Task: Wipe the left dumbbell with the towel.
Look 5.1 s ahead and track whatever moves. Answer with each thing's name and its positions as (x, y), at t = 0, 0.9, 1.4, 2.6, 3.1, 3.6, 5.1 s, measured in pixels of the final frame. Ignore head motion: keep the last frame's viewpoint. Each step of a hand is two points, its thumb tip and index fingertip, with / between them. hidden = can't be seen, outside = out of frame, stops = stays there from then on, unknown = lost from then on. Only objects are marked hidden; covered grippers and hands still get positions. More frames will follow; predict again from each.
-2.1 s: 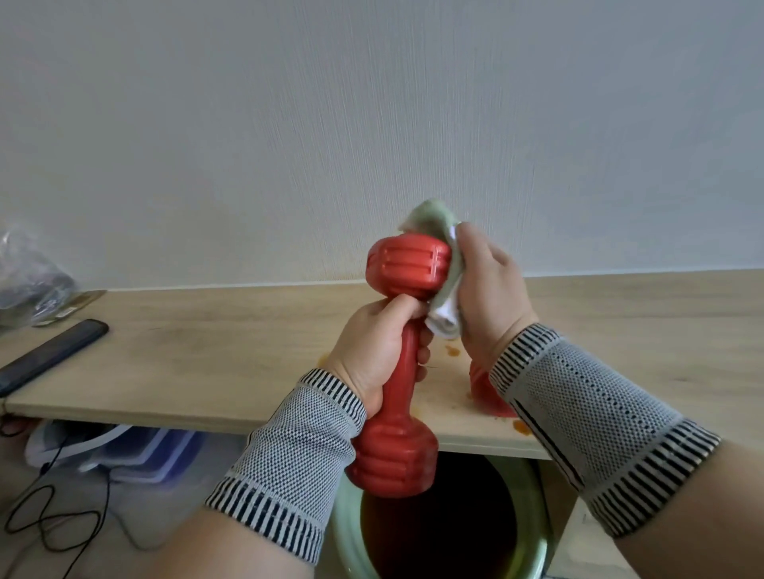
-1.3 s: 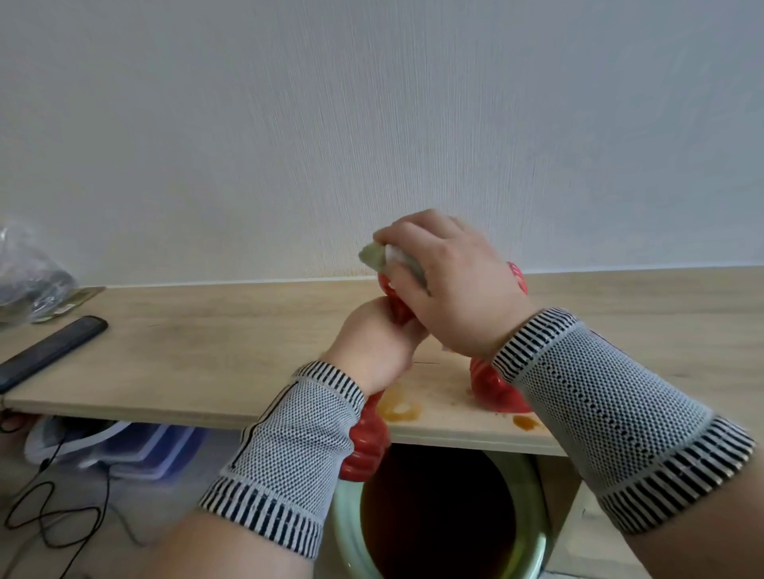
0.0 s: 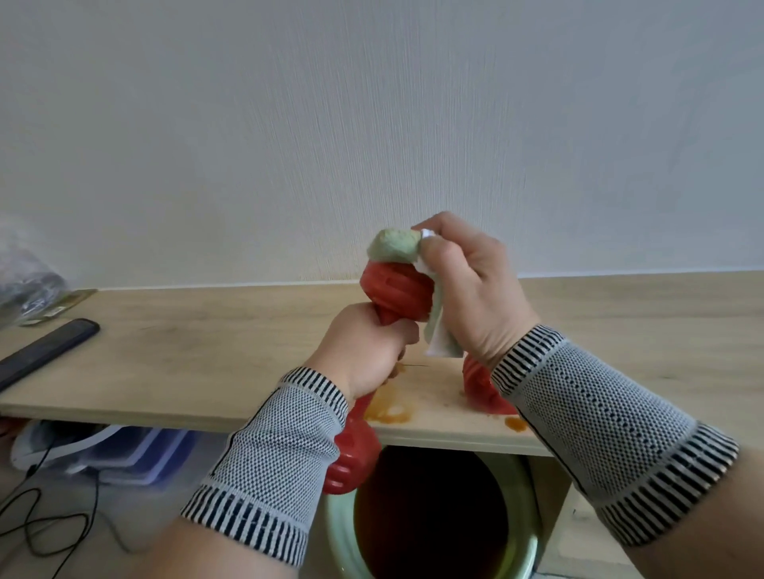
red dumbbell: (374, 372) (378, 396) (397, 377) (338, 306) (341, 304) (302, 288) (701, 328)
green and white towel: (420, 269) (374, 301) (473, 286) (370, 313) (458, 321) (448, 282) (744, 311)
left hand: (408, 332)/(404, 349) (407, 344)/(422, 348) (441, 354)/(431, 357) (313, 274)/(323, 287) (305, 248)/(311, 278) (292, 265)/(284, 260) (702, 318)/(696, 307)
right hand: (424, 240)/(406, 255) (384, 294)/(364, 285) (428, 245)/(404, 264) (400, 329)/(378, 303) (442, 282)/(424, 295) (439, 238)/(403, 267) (716, 311)/(710, 318)

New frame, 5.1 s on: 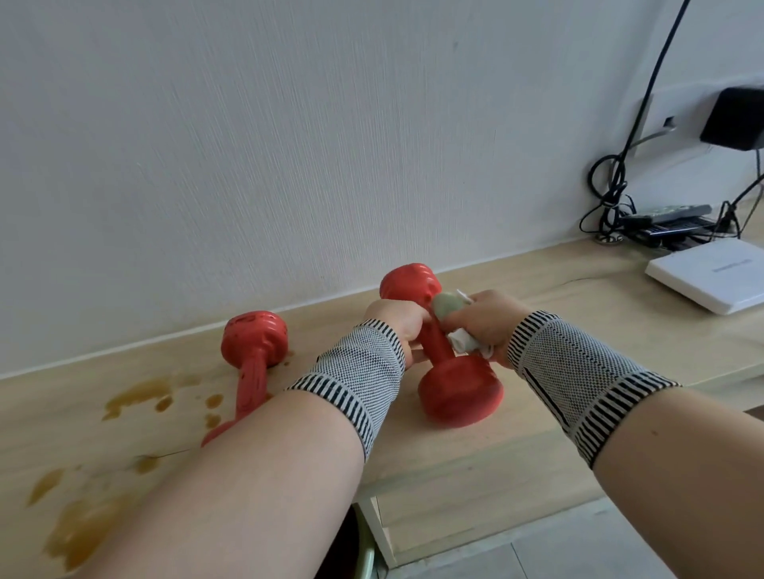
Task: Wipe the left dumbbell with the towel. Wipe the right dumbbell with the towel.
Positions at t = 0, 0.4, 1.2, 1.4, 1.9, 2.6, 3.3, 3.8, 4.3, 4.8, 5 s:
green and white towel: (457, 320) (448, 315) (416, 285) (345, 282) (149, 382) (98, 440) (179, 386) (307, 378) (268, 385) (264, 407) (270, 372)
left hand: (434, 329)/(433, 317) (422, 334)/(423, 320) (389, 276)/(391, 300) (326, 255)/(337, 285) (107, 329)/(114, 314) (30, 379)/(22, 395) (125, 329)/(157, 325) (188, 406)/(195, 394) (191, 383)/(216, 375) (220, 377)/(241, 379) (216, 382)/(239, 378)
right hand: (434, 327)/(441, 327) (424, 329)/(433, 321) (417, 274)/(408, 272) (320, 280)/(322, 272) (108, 346)/(139, 290) (102, 381)/(88, 379) (119, 391)/(134, 349) (280, 354)/(275, 325) (259, 368)/(223, 383) (260, 387)/(225, 411) (255, 360)/(226, 360)

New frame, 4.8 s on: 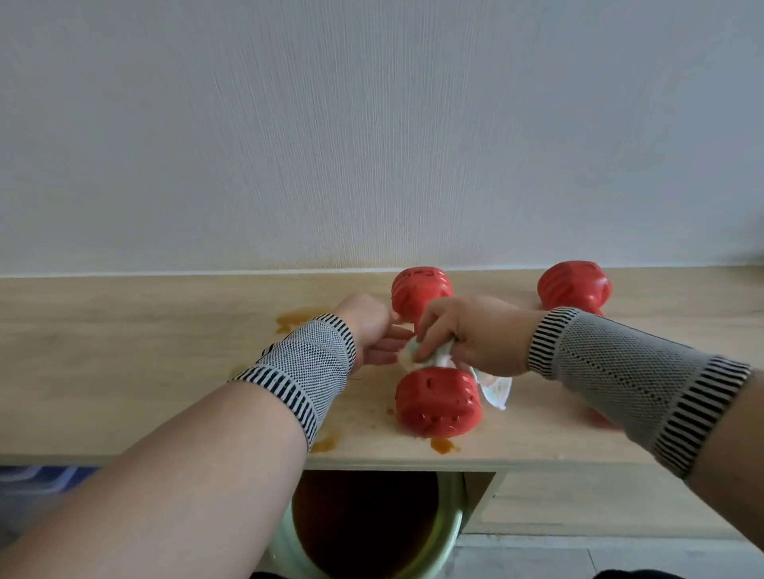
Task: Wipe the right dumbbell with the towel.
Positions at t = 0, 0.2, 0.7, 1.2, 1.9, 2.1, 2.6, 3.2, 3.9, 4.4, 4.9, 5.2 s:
red dumbbell: (430, 346) (430, 346) (430, 346) (431, 349) (426, 342) (426, 343) (414, 343) (417, 342) (409, 347) (399, 346) (418, 345) (411, 346)
green and white towel: (451, 361) (449, 329) (460, 336) (469, 340) (480, 364) (469, 349) (449, 337) (441, 330) (453, 355) (463, 374) (455, 340) (455, 342)
left hand: (394, 321)/(410, 328) (393, 325)/(411, 327) (397, 323)/(415, 329) (426, 334)/(424, 340) (404, 345)/(427, 340) (407, 339)/(422, 343) (388, 346)/(409, 340) (417, 349)/(426, 337) (384, 341)/(404, 332) (410, 340)/(410, 339) (409, 343)/(425, 336) (396, 345)/(415, 337)
right hand: (451, 341)/(411, 354) (439, 313)/(405, 307) (459, 316)/(421, 311) (448, 318)/(434, 307) (466, 344)/(424, 350) (453, 329)/(416, 333) (442, 320)/(408, 312) (434, 312)/(402, 299) (436, 336)/(400, 333) (440, 363)/(412, 352) (429, 326)/(413, 311) (429, 326)/(410, 313)

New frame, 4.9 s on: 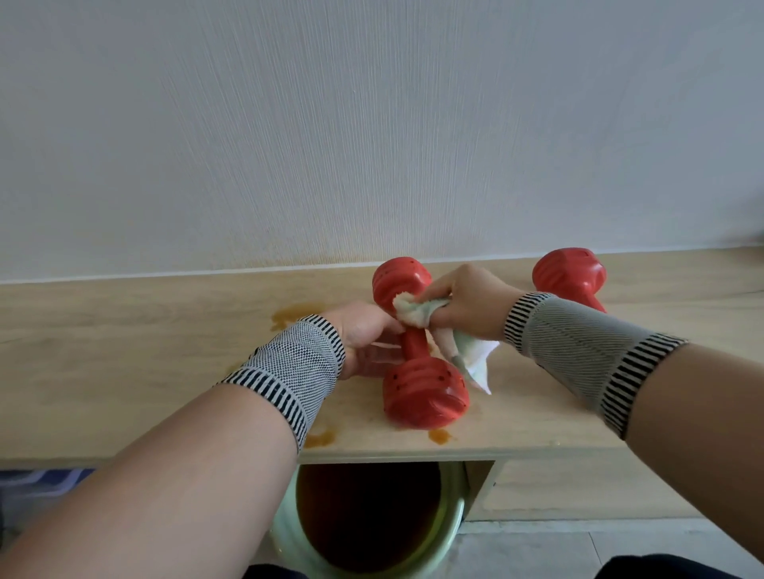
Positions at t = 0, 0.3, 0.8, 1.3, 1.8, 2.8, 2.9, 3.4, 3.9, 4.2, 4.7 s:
green and white towel: (450, 332) (450, 333) (460, 365) (465, 368) (453, 325) (445, 341) (441, 327) (446, 343) (461, 357) (448, 333) (453, 343)
left hand: (404, 336)/(419, 329) (391, 338)/(410, 330) (396, 346)/(411, 341) (383, 345)/(410, 334) (424, 344)/(430, 336) (411, 348)/(417, 339) (412, 349)/(419, 339) (390, 336)/(398, 339) (395, 344)/(408, 343) (381, 344)/(404, 340) (412, 327)/(409, 340)
right hand: (423, 318)/(407, 304) (423, 319)/(404, 306) (428, 353)/(402, 343) (437, 359)/(411, 348) (425, 306)/(418, 290) (416, 319)/(404, 308) (417, 305)/(407, 289) (421, 324)/(403, 311) (424, 348)/(406, 335) (424, 313)/(406, 296) (426, 326)/(421, 313)

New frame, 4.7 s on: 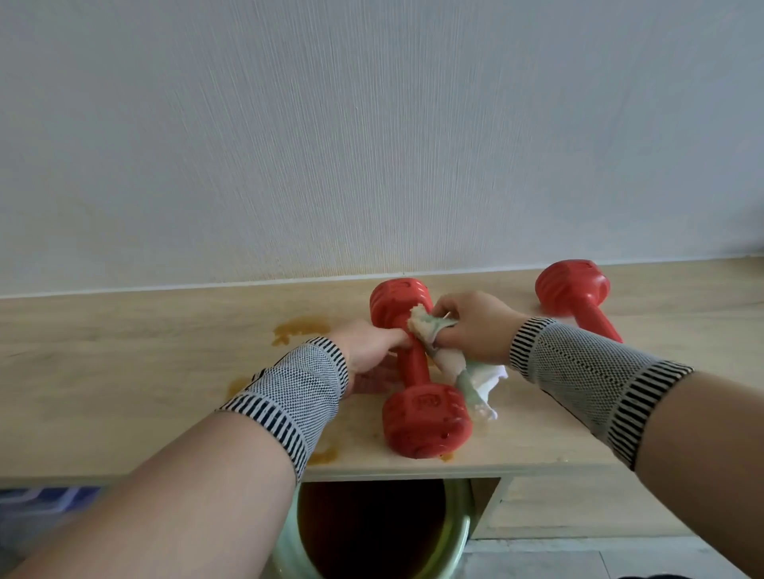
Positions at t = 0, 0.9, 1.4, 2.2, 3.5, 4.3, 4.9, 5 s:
red dumbbell: (412, 361) (397, 363) (394, 340) (374, 344) (402, 357) (394, 361) (403, 360) (407, 358)
green and white towel: (457, 356) (444, 356) (445, 316) (416, 322) (432, 329) (426, 336) (439, 333) (442, 335)
left hand: (416, 340)/(412, 353) (408, 347)/(408, 341) (416, 319)/(404, 308) (397, 320)/(385, 319) (414, 340)/(417, 340) (417, 345)/(401, 335) (415, 343)/(418, 345) (413, 343)/(421, 345)
right hand: (430, 339)/(425, 326) (404, 330)/(391, 311) (416, 285)/(400, 266) (385, 293)/(372, 279) (407, 303)/(402, 288) (398, 304)/(385, 285) (412, 307)/(422, 298) (411, 308)/(428, 302)

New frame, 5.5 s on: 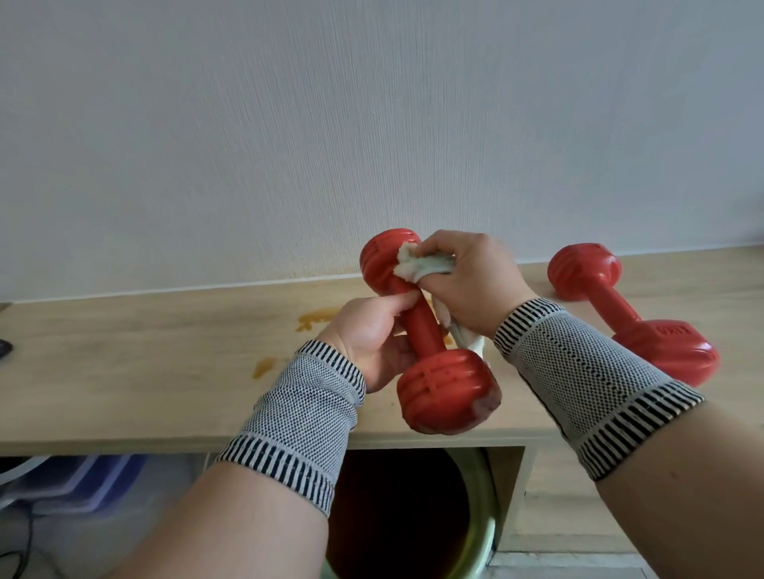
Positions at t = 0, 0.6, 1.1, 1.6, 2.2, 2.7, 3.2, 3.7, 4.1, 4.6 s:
red dumbbell: (418, 322) (410, 332) (407, 328) (405, 328) (409, 333) (382, 324) (398, 322) (381, 303) (364, 305) (353, 314)
green and white towel: (439, 291) (455, 312) (448, 312) (444, 302) (448, 312) (441, 281) (443, 307) (423, 334) (427, 338) (441, 345)
left hand: (422, 294)/(433, 306) (415, 295)/(429, 305) (404, 290)/(425, 298) (392, 288)/(413, 299) (404, 289)/(421, 302) (388, 281)/(394, 287) (398, 273)/(410, 280) (376, 261)/(384, 274) (370, 269)/(367, 277) (361, 273)/(354, 285)
right hand: (412, 272)/(409, 256) (425, 288)/(426, 280) (420, 285)/(422, 279) (417, 279)/(420, 268) (427, 282)/(438, 275) (427, 256)/(421, 245) (417, 280)/(417, 275) (403, 322)/(372, 326) (405, 326)/(385, 336) (410, 320)/(392, 330)

